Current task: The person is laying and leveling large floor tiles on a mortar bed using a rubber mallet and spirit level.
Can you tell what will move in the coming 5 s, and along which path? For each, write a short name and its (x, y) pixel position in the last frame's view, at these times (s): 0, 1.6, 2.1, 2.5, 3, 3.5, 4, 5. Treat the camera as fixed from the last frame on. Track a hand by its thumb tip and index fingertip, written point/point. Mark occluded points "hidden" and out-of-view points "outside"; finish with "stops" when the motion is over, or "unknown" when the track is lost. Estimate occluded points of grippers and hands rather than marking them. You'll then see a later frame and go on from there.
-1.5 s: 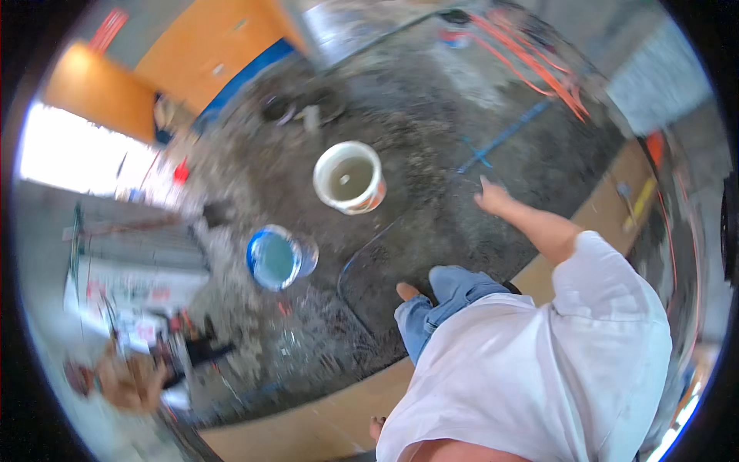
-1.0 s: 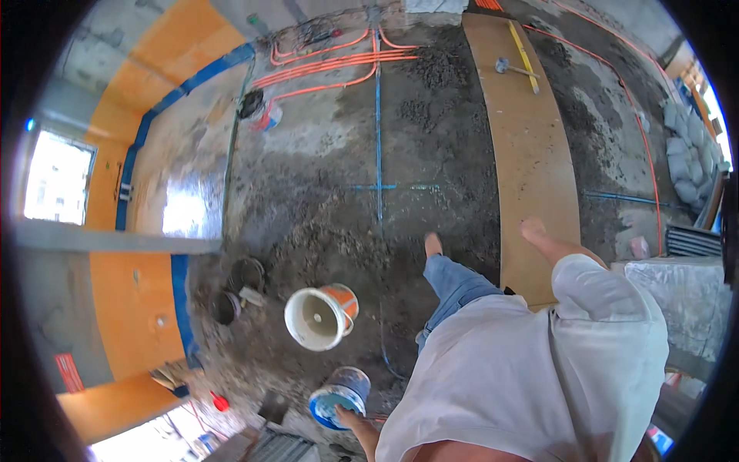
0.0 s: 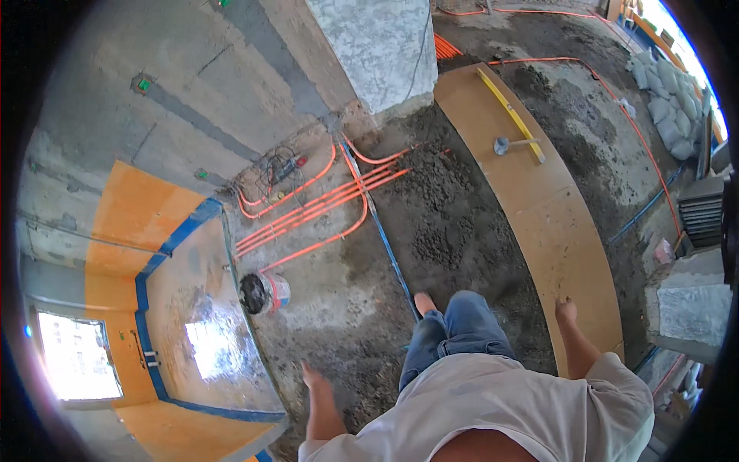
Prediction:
rubber mallet with wooden handle: (506, 146) (506, 146) (506, 146) (506, 146) (496, 155) (398, 223) (297, 250) (380, 339)
left hand: (303, 362)/(309, 365) (331, 96)/(329, 93) (436, 106)/(439, 120) (426, 137)/(421, 145) (430, 134)/(425, 141) (380, 157)/(380, 158) (456, 170)/(463, 173) (585, 370)/(587, 365)
right hand: (554, 303)/(563, 300) outside (433, 158)/(438, 162) (513, 158)/(515, 149) (498, 163)/(499, 162) (387, 211)/(382, 215) (283, 230)/(284, 231) (382, 328)/(376, 326)

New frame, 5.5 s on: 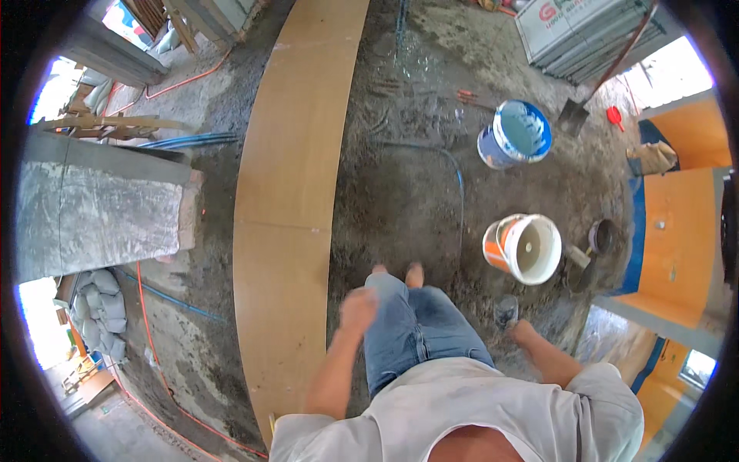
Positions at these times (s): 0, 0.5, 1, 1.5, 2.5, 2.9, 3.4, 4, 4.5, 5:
rubber mallet with wooden handle: (507, 313) (479, 192) (384, 133) (307, 97) (326, 97) (290, 77) (286, 78) (299, 117) (276, 159) (289, 182)
left hand: (374, 298)/(372, 288) (373, 196)/(366, 189) (315, 168)/(299, 162) (302, 144)/(287, 144) (302, 142)/(287, 140) unknown
right hand: (506, 338)/(511, 335) (480, 199)/(492, 203) (384, 132)/(393, 136) (312, 101)/(317, 105) (334, 100)/(340, 102) (298, 80)/(305, 87) (294, 84)/(297, 87) (307, 112)/(312, 115) (287, 153)/(291, 153) (294, 173)/(298, 174)

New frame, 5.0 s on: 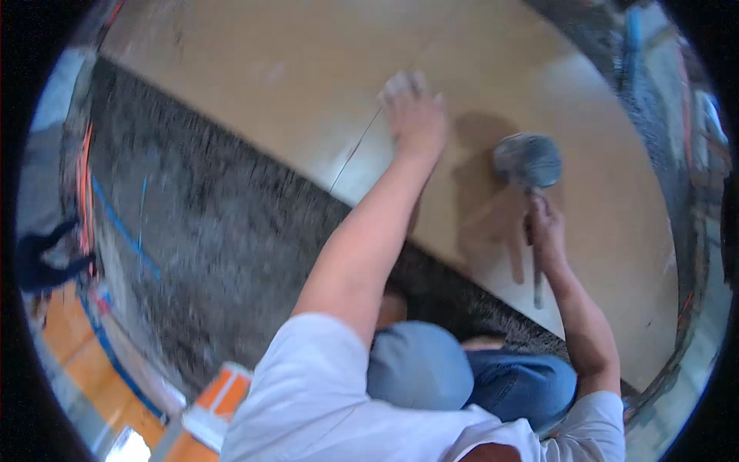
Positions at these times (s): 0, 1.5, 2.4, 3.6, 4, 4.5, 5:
rubber mallet with wooden handle: (530, 167) (544, 63) (566, 142) (539, 224) (578, 280) (597, 322) (597, 330)
left hand: (441, 94)/(416, 71) (448, 76)/(424, 50) (450, 73)/(429, 46) (463, 140)/(465, 111) unknown
right hand: (538, 193)/(528, 195) (549, 81)/(539, 96) (563, 180)/(550, 176) (530, 253)/(512, 258) (567, 284)/(547, 287) (592, 325)/(576, 323) (586, 333)/(572, 331)

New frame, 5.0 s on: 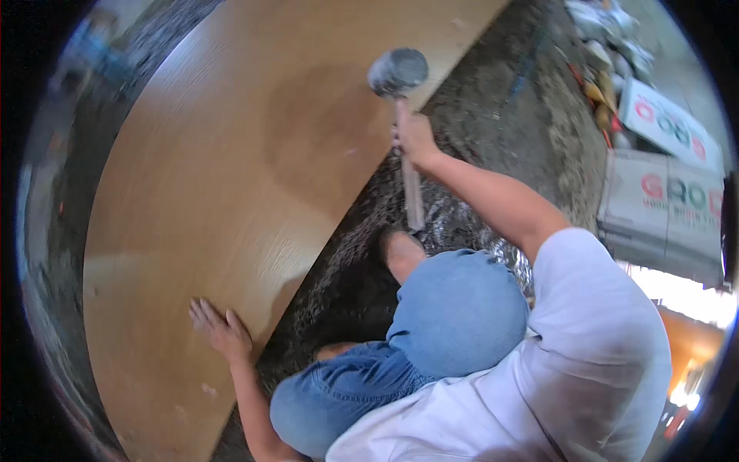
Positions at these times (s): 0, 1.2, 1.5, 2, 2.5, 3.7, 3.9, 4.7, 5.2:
rubber mallet with wooden handle: (398, 80) (233, 231) (223, 256) (121, 263) (171, 215) (403, 48) (406, 38) outside (385, 26)
left hand: (228, 311)/(201, 299) (181, 330)/(173, 348) (175, 329)/(166, 343) (165, 316)/(155, 329) (166, 323)/(155, 333) (282, 189)/(260, 156) (277, 187)/(256, 154) unknown
right hand: (400, 99)/(395, 123) (253, 239)/(279, 242) (239, 261)/(264, 261) (132, 263)/(155, 263) (186, 216)/(216, 224) (400, 60)/(392, 76) (405, 53)/(395, 68) outside/(353, 5) (395, 40)/(390, 58)

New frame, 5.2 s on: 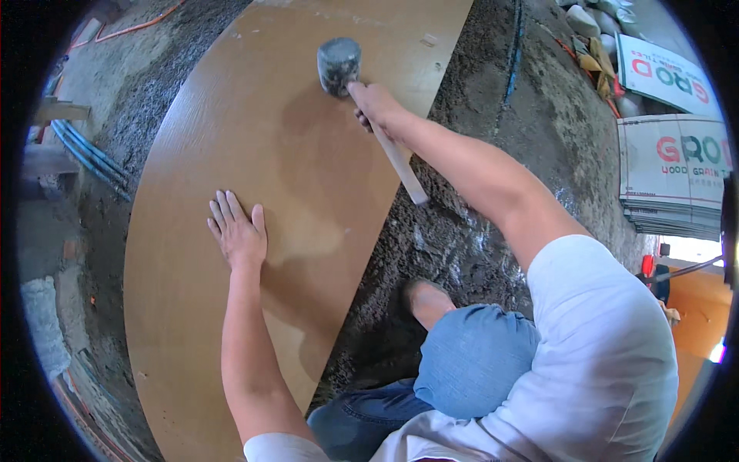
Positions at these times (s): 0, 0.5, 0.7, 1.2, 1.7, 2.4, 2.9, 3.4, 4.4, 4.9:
rubber mallet with wooden handle: (341, 73) (328, 188) (301, 238) (288, 327) (257, 347) (255, 369) (233, 377) (168, 357) (285, 256) (271, 125)
left hand: (261, 211)/(227, 196) (265, 392)/(245, 402) (258, 402)/(242, 414) unknown
right hand: (356, 86)/(358, 107) (353, 215)/(347, 206) (327, 252)/(331, 246) (304, 333)/(316, 327) (271, 351)/(279, 343) (269, 372)/(276, 363) (241, 379)/(249, 367) (182, 359)/(198, 353) (320, 277)/(318, 277) (289, 147)/(300, 163)

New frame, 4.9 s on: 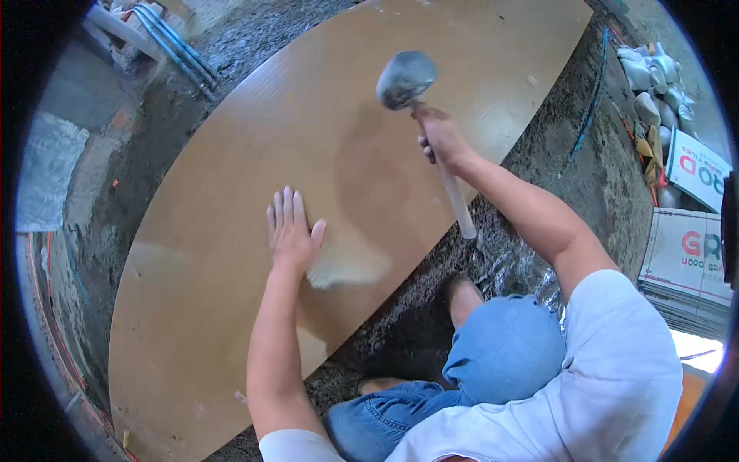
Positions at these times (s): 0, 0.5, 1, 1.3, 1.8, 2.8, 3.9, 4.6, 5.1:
rubber mallet with wooden handle: (408, 85) (440, 56) (442, 71) (447, 89) (449, 122) (473, 74) (307, 121) (318, 127) (322, 123)
left hand: (321, 222)/(295, 193) (344, 169)/(317, 142) (341, 189)/(313, 162) (360, 87)/(348, 63) (415, 13)/outside (172, 221)/(143, 230) (218, 226)/(192, 243) (215, 98)/(207, 94) (141, 263)/(144, 256)
right hand: (417, 109)/(416, 128) (449, 67)/(444, 82) (442, 90)/(448, 96) (446, 102)/(451, 105) (444, 133)/(443, 129) (466, 105)/(471, 106) (320, 148)/(321, 137) (330, 154)/(327, 141) (333, 151)/(332, 144)

